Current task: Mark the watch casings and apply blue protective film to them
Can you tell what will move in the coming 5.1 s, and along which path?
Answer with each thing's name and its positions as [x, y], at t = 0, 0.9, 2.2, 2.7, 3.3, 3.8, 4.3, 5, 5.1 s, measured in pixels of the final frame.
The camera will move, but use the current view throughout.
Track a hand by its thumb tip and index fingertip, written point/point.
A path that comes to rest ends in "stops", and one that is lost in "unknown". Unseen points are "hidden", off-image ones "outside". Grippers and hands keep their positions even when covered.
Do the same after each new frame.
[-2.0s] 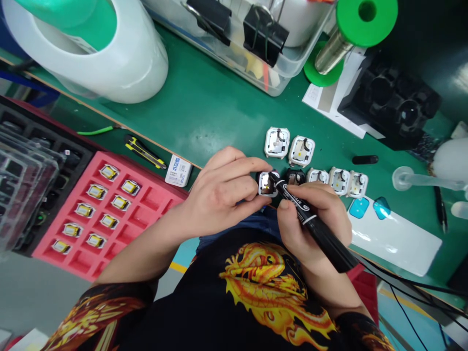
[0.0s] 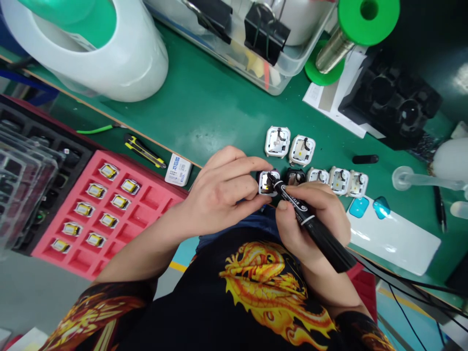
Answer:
black marker pen: [311, 223] [341, 241] outside outside [323, 291] [284, 250] [278, 245] [280, 260] [274, 250]
black marker cap: [365, 158] [365, 158] [377, 152] [346, 287] [300, 265] [277, 250] [258, 238] [266, 241] [263, 229]
purple-rimmed watch casing: [268, 183] [268, 181] [240, 144] stops
left hand: [270, 195]/[248, 202] [269, 198]/[249, 203] [374, 162]/[360, 160] [373, 304]/[339, 273] [321, 267]/[297, 256] [279, 238]/[267, 235] [272, 257]/[269, 234] [287, 282]/[286, 254] [284, 276]/[282, 249]
right hand: [279, 200]/[286, 192] [303, 209]/[324, 197] outside/[434, 347] outside/[392, 335] [315, 288]/[313, 277] [275, 251]/[274, 245] [298, 254]/[283, 236] [278, 266]/[283, 253] [270, 264]/[270, 250]

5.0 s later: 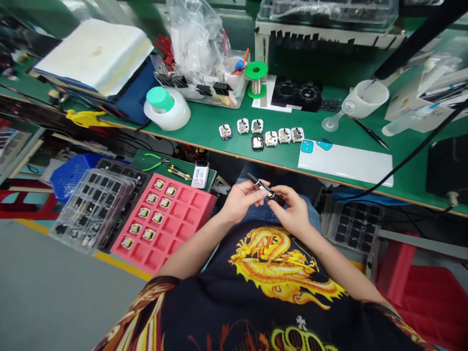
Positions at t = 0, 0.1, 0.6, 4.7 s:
black marker pen: [266, 190] [262, 187] [251, 168] hidden
black marker cap: [252, 178] [250, 173] [244, 153] hidden
left hand: [268, 192]/[269, 185] [266, 189]/[267, 184] [265, 179]/[262, 182] [287, 193]/[286, 186]
right hand: [270, 201]/[270, 191] [265, 204]/[264, 196] [261, 207]/[260, 206] unknown

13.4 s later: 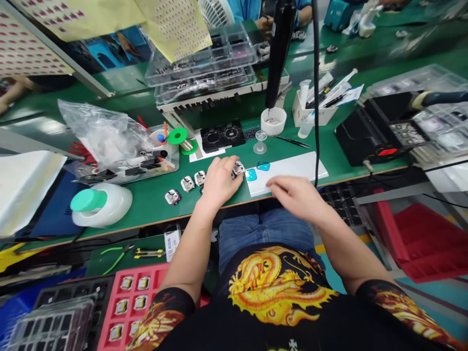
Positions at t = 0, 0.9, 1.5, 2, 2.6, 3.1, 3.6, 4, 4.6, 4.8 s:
white watch casing: [238, 169] [242, 186] [246, 184] [250, 186] [253, 183] [261, 187] [263, 188] [263, 188] [268, 192] [272, 191]
left hand: [239, 172]/[240, 160] [244, 183]/[249, 175] [253, 191]/[246, 175] [258, 193]/[249, 177] [258, 191]/[249, 176] [265, 196]/[260, 180] [263, 197]/[260, 181] [263, 197]/[261, 181] [265, 201]/[266, 185] [266, 201]/[269, 184]
right hand: [272, 187]/[267, 190] [267, 170]/[268, 165] [266, 167]/[268, 162] [266, 169]/[265, 163] [265, 169]/[265, 162] [265, 169]/[265, 164] [265, 169]/[265, 163] [265, 169]/[264, 163] [272, 171]/[266, 162] [272, 171]/[266, 162]

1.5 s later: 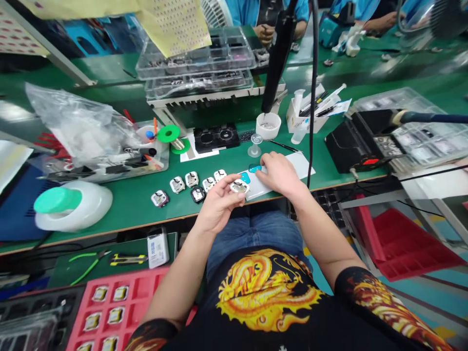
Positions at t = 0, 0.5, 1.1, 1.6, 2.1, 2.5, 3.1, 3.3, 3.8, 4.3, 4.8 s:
white watch casing: [238, 186] [243, 188] [246, 185] [253, 190] [255, 190] [255, 190] [260, 194] [264, 194] [263, 191] [263, 187] [268, 189]
left hand: [247, 194]/[240, 177] [253, 196]/[243, 179] [252, 194]/[243, 178] [258, 199]/[254, 183] [257, 200]/[254, 184] [257, 200]/[255, 184] [258, 204]/[260, 188] [260, 204]/[263, 188] [259, 200]/[261, 186] [258, 195]/[261, 181] [259, 196]/[264, 183]
right hand: [259, 170]/[262, 165] [260, 171]/[259, 166] [258, 171]/[259, 165] [259, 172]/[259, 166] [259, 172]/[259, 166] [259, 172]/[258, 166] [265, 174]/[260, 165] [265, 174]/[260, 165] [266, 169]/[258, 163] stops

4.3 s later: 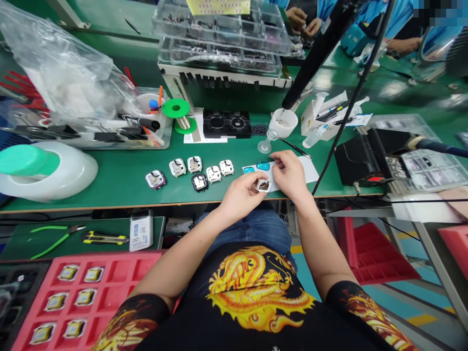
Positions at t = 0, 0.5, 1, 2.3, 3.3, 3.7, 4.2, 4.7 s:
left hand: [264, 194]/[269, 181] [266, 196]/[273, 183] [262, 194]/[265, 178] [259, 194]/[259, 179] stops
right hand: [278, 167]/[269, 158] [275, 169]/[267, 159] [272, 169]/[264, 159] [273, 171]/[264, 158] [265, 167]/[261, 158] stops

